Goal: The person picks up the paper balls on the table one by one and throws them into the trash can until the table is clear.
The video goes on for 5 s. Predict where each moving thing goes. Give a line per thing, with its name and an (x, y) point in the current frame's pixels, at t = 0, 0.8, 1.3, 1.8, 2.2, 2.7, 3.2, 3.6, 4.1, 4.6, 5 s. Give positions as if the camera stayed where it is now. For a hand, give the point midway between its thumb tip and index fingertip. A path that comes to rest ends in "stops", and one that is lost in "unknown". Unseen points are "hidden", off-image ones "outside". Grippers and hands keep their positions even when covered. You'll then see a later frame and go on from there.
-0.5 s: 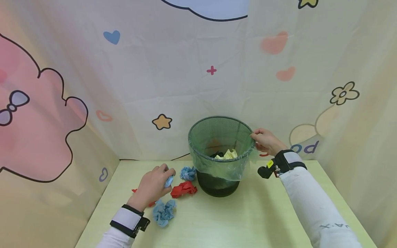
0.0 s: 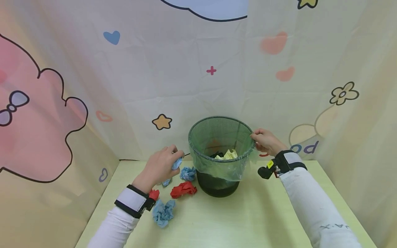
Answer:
crumpled blue paper ball: (177, 164) (199, 146) (211, 139) (215, 137) (216, 137) (217, 135) (209, 148) stops
left hand: (186, 161) (205, 144) (216, 139) (220, 137) (221, 137) (223, 135) (223, 135) (218, 136) (209, 143) (201, 157) (194, 173)

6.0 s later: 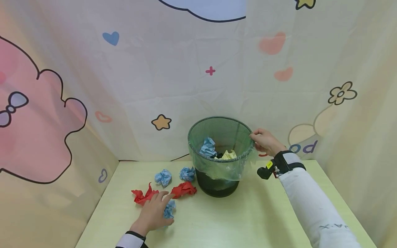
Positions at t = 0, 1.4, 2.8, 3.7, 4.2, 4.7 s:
crumpled blue paper ball: (169, 210) (171, 216) (170, 205) (177, 182) (177, 168) (179, 156)
left hand: (179, 202) (181, 211) (177, 199) (181, 178) (183, 165) (185, 154)

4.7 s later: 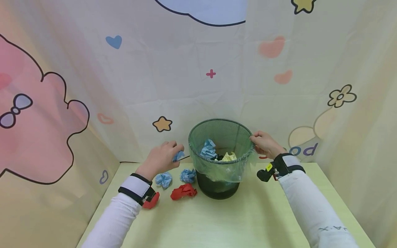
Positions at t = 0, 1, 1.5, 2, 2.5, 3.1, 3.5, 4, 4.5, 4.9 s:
crumpled blue paper ball: (179, 156) (196, 141) (210, 139) (217, 138) (221, 139) (221, 140) hidden hidden hidden hidden
left hand: (185, 155) (202, 141) (215, 139) (222, 138) (226, 140) (227, 140) (226, 141) (217, 140) (205, 142) (195, 149)

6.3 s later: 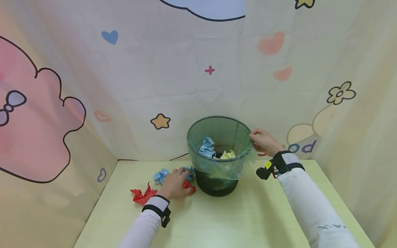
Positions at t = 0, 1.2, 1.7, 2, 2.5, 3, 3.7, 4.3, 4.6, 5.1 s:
crumpled red paper ball: (188, 188) (190, 190) (191, 195) (190, 196) (187, 191) (181, 180) (175, 161) (175, 148) (176, 142) (184, 133)
left hand: (194, 176) (196, 187) (195, 191) (194, 192) (192, 187) (185, 176) (179, 159) (180, 148) (180, 143) (188, 134)

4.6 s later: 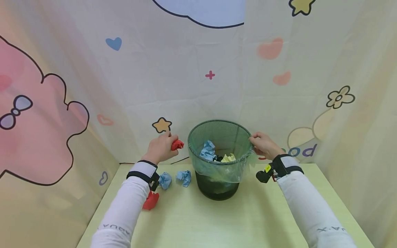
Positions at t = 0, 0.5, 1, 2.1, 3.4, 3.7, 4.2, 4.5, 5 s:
crumpled red paper ball: (177, 145) (185, 135) (200, 130) (221, 127) (222, 150) stops
left hand: (180, 146) (188, 137) (202, 132) (222, 130) (231, 128) (228, 128) (214, 129) (203, 132) (188, 143)

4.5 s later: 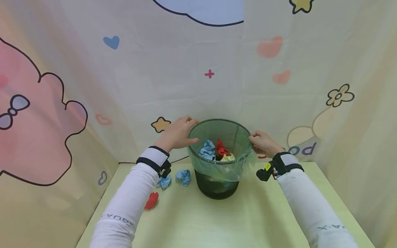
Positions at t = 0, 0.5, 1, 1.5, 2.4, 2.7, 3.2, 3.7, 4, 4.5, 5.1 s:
crumpled red paper ball: (151, 201) (151, 201) (151, 201) (151, 201) (153, 200) (154, 200) (154, 200) (155, 194) (155, 187) (158, 177) (160, 161)
left hand: (202, 131) (188, 142) (172, 159) (163, 182) (165, 194) (163, 195) (161, 195) (160, 192) (159, 186) (164, 175) (167, 160)

